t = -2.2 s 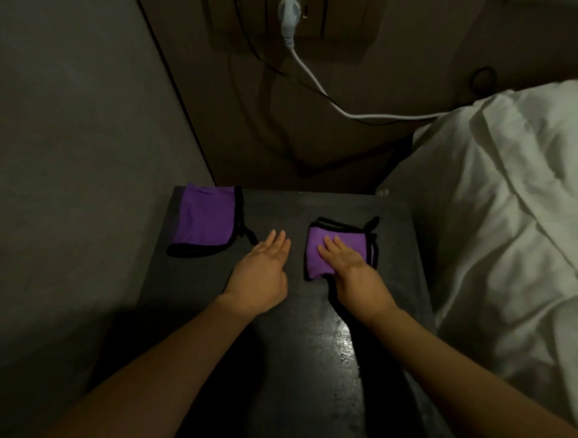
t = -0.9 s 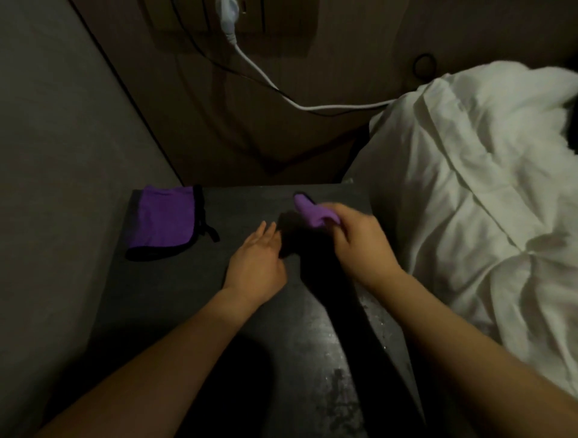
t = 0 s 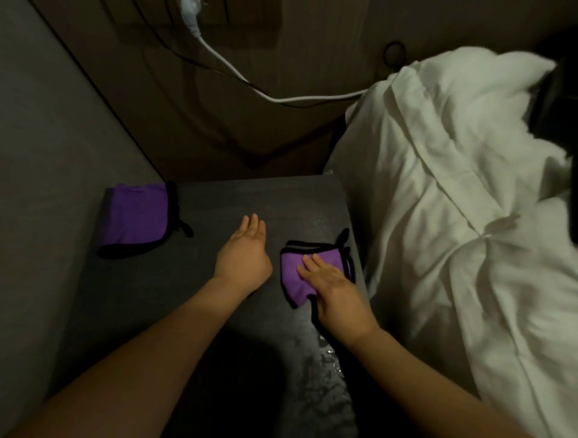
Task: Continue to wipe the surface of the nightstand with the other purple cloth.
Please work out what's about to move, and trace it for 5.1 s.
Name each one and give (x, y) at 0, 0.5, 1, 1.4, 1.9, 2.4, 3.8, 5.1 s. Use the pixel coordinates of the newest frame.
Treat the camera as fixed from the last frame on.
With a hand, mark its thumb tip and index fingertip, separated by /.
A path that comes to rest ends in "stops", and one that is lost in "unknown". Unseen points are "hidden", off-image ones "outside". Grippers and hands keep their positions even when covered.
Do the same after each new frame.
light purple cloth with black trim: (314, 271) (318, 322) (312, 209) (323, 228) (338, 279) (323, 292) (305, 377) (301, 422)
left hand: (260, 247)/(261, 211) (259, 264)/(262, 224) (257, 265)/(263, 224) (254, 266)/(263, 224) (256, 279)/(266, 235) (246, 289)/(264, 245) (238, 327)/(259, 279) (235, 375)/(252, 320)
right hand: (317, 299)/(302, 269) (323, 354)/(302, 323) (322, 215)/(314, 200) (323, 248)/(311, 226) (335, 306)/(324, 280) (330, 304)/(320, 296) (317, 408)/(294, 374) outside/(281, 425)

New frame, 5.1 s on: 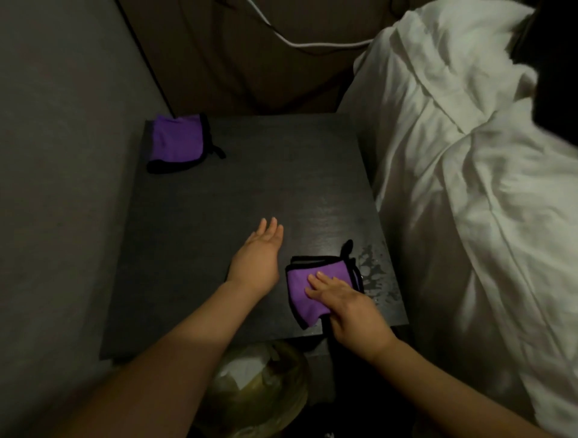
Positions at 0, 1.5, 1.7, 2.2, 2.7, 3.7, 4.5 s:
light purple cloth with black trim: (322, 288) (323, 260) (324, 260) (322, 229) (327, 246) (353, 214) (353, 282)
left hand: (269, 255)/(281, 215) (264, 257)/(281, 216) (265, 257)/(282, 215) (266, 255)/(281, 215) (268, 257)/(280, 217) (266, 274)/(283, 230) (265, 281)/(281, 237)
right hand: (333, 317)/(306, 291) (331, 276)/(311, 269) (332, 278)/(311, 267) (333, 234)/(320, 217) (333, 271)/(313, 248) (369, 223)/(352, 208) (367, 306)/(342, 277)

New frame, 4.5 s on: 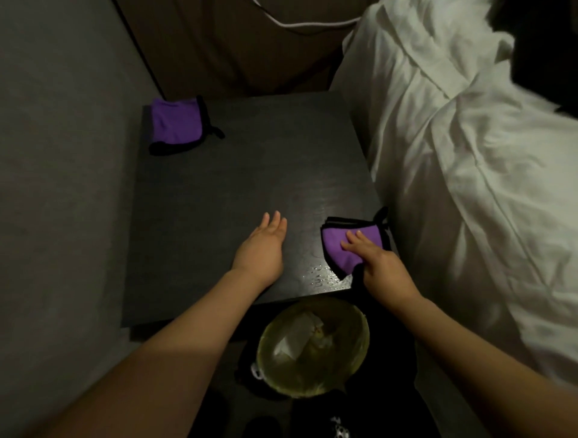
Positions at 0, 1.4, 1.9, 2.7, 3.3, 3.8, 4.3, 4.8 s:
light purple cloth with black trim: (353, 246) (317, 262) (318, 270) (354, 264) (362, 215) (371, 237) (319, 272) (311, 218)
left hand: (271, 249)/(284, 208) (269, 253)/(283, 212) (271, 252)/(284, 210) (265, 253)/(284, 211) (268, 252)/(285, 211) (265, 254)/(283, 211) (270, 250)/(283, 209) (235, 232)/(254, 202)
right hand: (367, 266)/(343, 242) (326, 288)/(305, 270) (297, 284)/(298, 244) (332, 282)/(336, 244) (365, 226)/(366, 201) (365, 258)/(357, 232) (312, 297)/(300, 268) (313, 219)/(307, 211)

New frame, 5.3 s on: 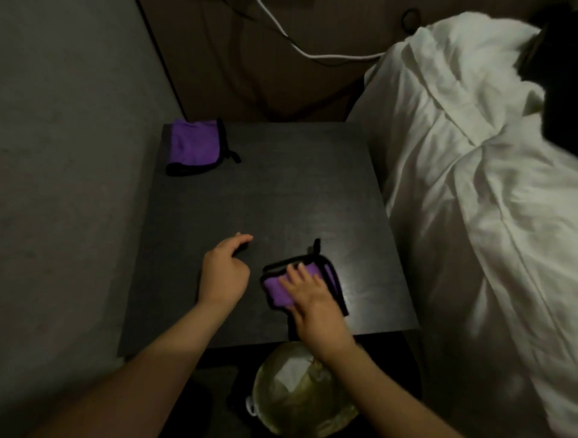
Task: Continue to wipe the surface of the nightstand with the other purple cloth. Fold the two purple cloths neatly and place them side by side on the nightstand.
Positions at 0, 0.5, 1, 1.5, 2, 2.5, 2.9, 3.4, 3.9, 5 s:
light purple cloth with black trim: (301, 284) (253, 337) (236, 279) (232, 265) (184, 298) (165, 269) (208, 295) (297, 186) (272, 229) (293, 204)
left hand: (226, 263)/(246, 235) (214, 264)/(239, 238) (197, 257)/(220, 230) (169, 258)/(191, 229) (143, 241)/(170, 214) (137, 219)/(159, 195) (148, 216)/(166, 195) (156, 219)/(176, 200) (204, 224)/(218, 204) (277, 209)/(272, 204)
right hand: (287, 303)/(282, 285) (233, 353)/(228, 330) (235, 273)/(228, 268) (221, 292)/(212, 272) (175, 306)/(179, 300) (140, 293)/(133, 277) (210, 319)/(189, 300) (277, 195)/(284, 175) (251, 251)/(256, 225) (310, 179)/(311, 179)

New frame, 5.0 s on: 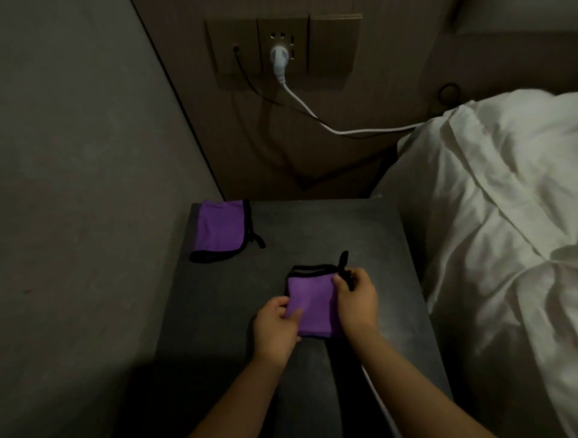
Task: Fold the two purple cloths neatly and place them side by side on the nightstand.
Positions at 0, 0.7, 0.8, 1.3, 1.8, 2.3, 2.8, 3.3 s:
light purple cloth with black trim: (317, 303) (300, 240) (300, 232) (302, 223) (278, 223) (272, 224) stops
left hand: (299, 308)/(294, 300) (287, 239)/(290, 237) (286, 229)/(284, 214) (278, 218)/(285, 201) (258, 214)/(253, 214) (269, 227)/(265, 202) (205, 210)/(191, 203) (202, 214)/(195, 210)
right hand: (336, 275)/(338, 274) (316, 218)/(316, 217) (311, 220)/(311, 219) (305, 208)/(304, 209) (295, 203)/(300, 191) (280, 214)/(290, 185) (260, 230)/(264, 214) (253, 243)/(256, 229)

